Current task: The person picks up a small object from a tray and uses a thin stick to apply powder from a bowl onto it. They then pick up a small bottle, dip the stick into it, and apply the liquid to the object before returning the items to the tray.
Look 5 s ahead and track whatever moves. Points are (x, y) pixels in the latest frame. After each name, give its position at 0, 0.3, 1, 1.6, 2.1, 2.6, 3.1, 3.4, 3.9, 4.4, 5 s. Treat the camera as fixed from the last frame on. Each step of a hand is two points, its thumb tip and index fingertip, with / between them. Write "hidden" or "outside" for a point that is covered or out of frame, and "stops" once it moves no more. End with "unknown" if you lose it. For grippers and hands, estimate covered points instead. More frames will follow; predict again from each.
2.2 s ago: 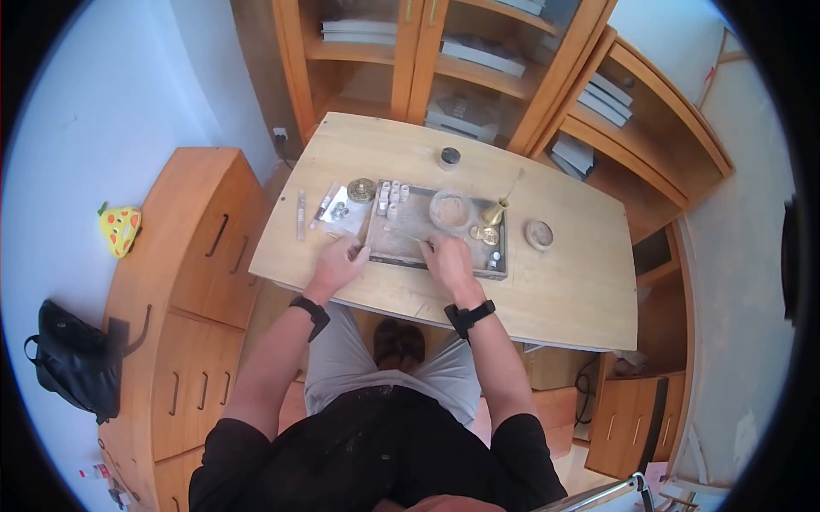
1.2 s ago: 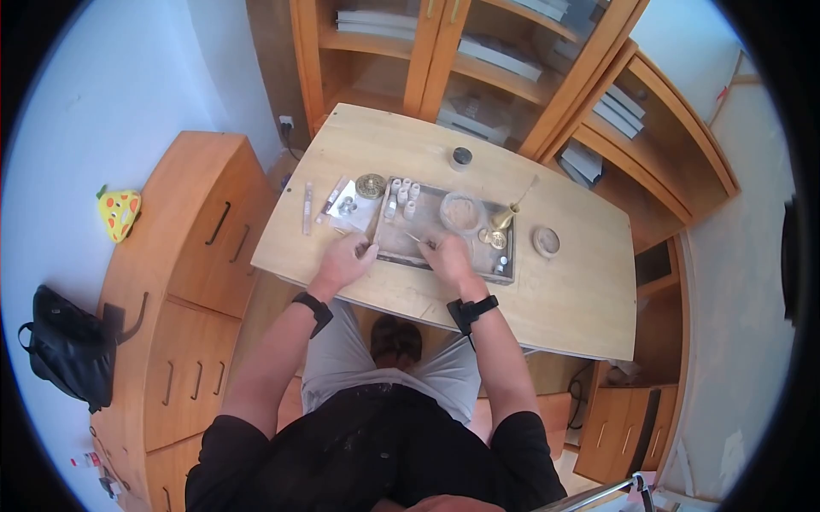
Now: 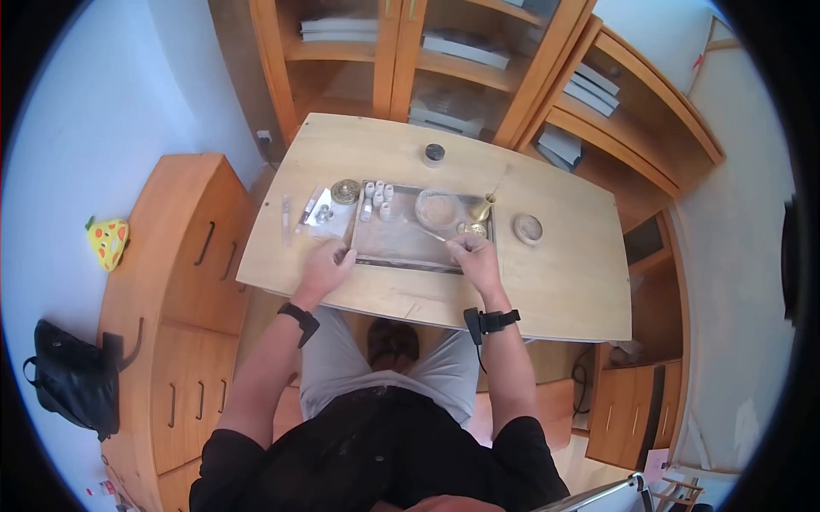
thin brass spatula stick: (430, 233) (428, 241) (393, 251) (409, 245) (437, 241) (414, 251) (390, 251) (423, 239) (466, 251) (411, 254) (403, 243)
right hand: (449, 244)/(447, 248) (453, 247)/(453, 248) (407, 251)/(408, 248) (426, 248)/(427, 248) (457, 246)/(459, 248) (425, 252)/(425, 249) (408, 253)/(410, 251) (441, 244)/(442, 246) (485, 252)/(487, 251) (426, 254)/(427, 251) (425, 247)/(426, 246)

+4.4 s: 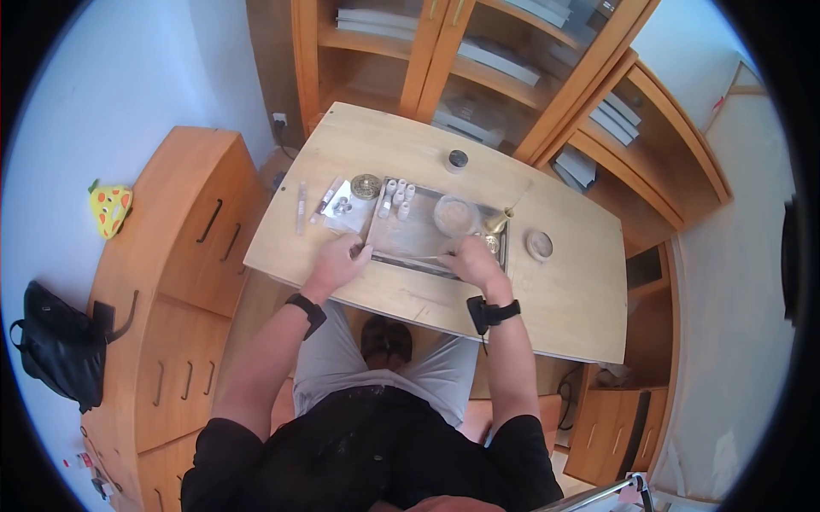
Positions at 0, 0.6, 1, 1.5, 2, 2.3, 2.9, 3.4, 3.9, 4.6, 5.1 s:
thin brass spatula stick: (428, 257) (421, 246) (466, 245) (423, 251) (414, 228) (407, 233) (408, 257) (455, 235) (413, 224) (406, 239) (406, 230)
small white bottle: (386, 207) (386, 207) (386, 207) (386, 207) (386, 207) (383, 214) (383, 226) (383, 226) (383, 226) (379, 240) (379, 241)
right hand: (443, 259)/(444, 256) (443, 253)/(444, 252) (483, 254)/(485, 259) (442, 256)/(446, 255) (424, 237)/(427, 238) (417, 242)/(419, 241) (421, 262)/(422, 258) (463, 246)/(460, 250) (422, 230)/(426, 230) (420, 245)/(422, 243) (420, 235)/(422, 234)

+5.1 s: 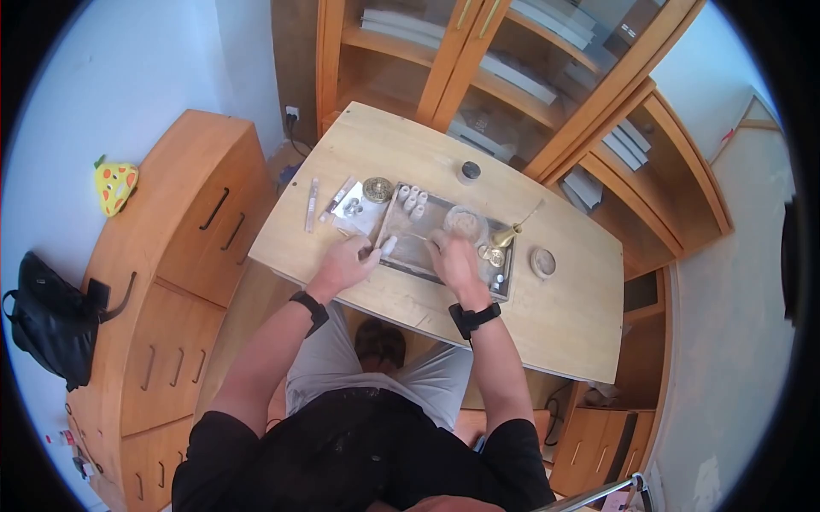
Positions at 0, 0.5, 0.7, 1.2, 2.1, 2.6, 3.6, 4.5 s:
thin brass spatula stick: (416, 237) (411, 262) (425, 251) (415, 246) (446, 251) (446, 252) (420, 255) (423, 238)
small white bottle: (388, 246) (395, 246) (399, 229) (395, 224) (396, 225) (396, 225) (393, 236) (400, 213)
right hand: (430, 243)/(432, 243) (429, 267)/(432, 269) (440, 259)/(442, 261) (427, 256)/(430, 254) (464, 264)/(462, 265) (461, 264)/(463, 259) (439, 262)/(442, 260) (435, 247)/(437, 246)

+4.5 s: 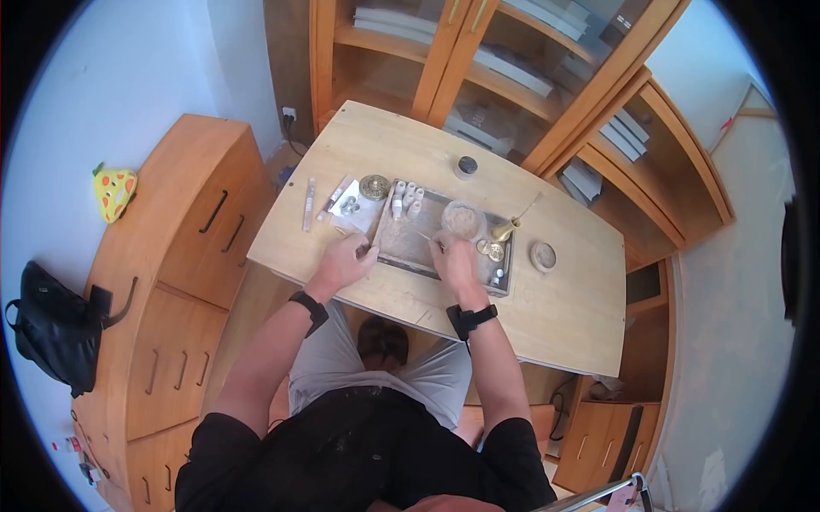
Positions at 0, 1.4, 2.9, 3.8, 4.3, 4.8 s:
thin brass spatula stick: (420, 234) (470, 240) (470, 236) (413, 258) (475, 245) (435, 252)
right hand: (433, 243)/(435, 242) (481, 254)/(478, 258) (481, 252)/(479, 257) (434, 262)/(434, 258) (482, 258)/(479, 262) (455, 263)/(459, 264)

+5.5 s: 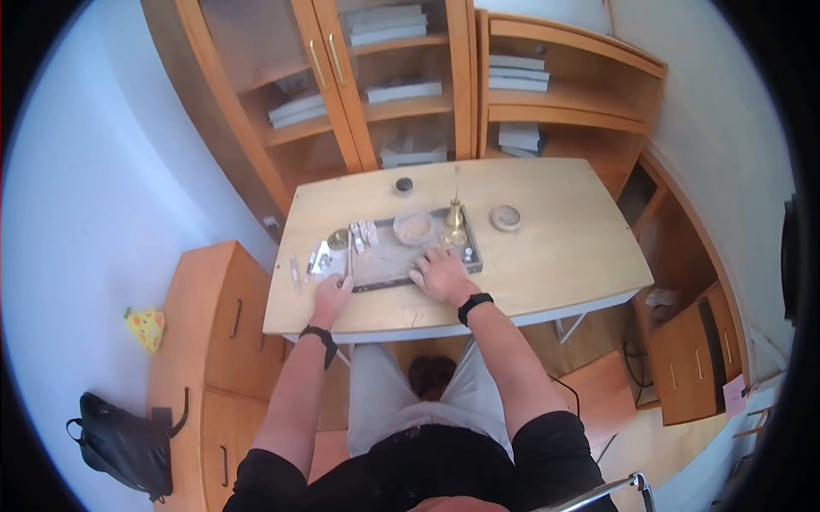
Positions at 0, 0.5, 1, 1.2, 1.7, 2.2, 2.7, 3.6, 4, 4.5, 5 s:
right hand: (412, 273)/(421, 261) (410, 278)/(421, 262) (410, 280)/(420, 263) (409, 281)/(420, 264) (409, 280)/(420, 264) (407, 279)/(419, 263) (410, 275)/(421, 265) (436, 260)/(440, 267) (455, 244)/(443, 251) (495, 232)/(478, 237) (454, 251)/(454, 249)

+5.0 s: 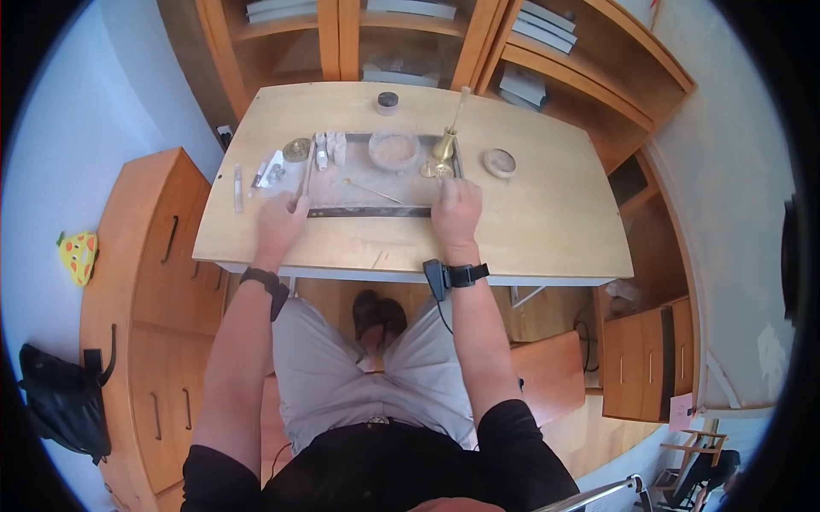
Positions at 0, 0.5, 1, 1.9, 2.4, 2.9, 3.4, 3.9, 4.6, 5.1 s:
right hand: (441, 185)/(442, 183) (439, 186)/(442, 187) (433, 187)/(435, 189) (429, 195)/(430, 197) (431, 201)/(431, 201) stops

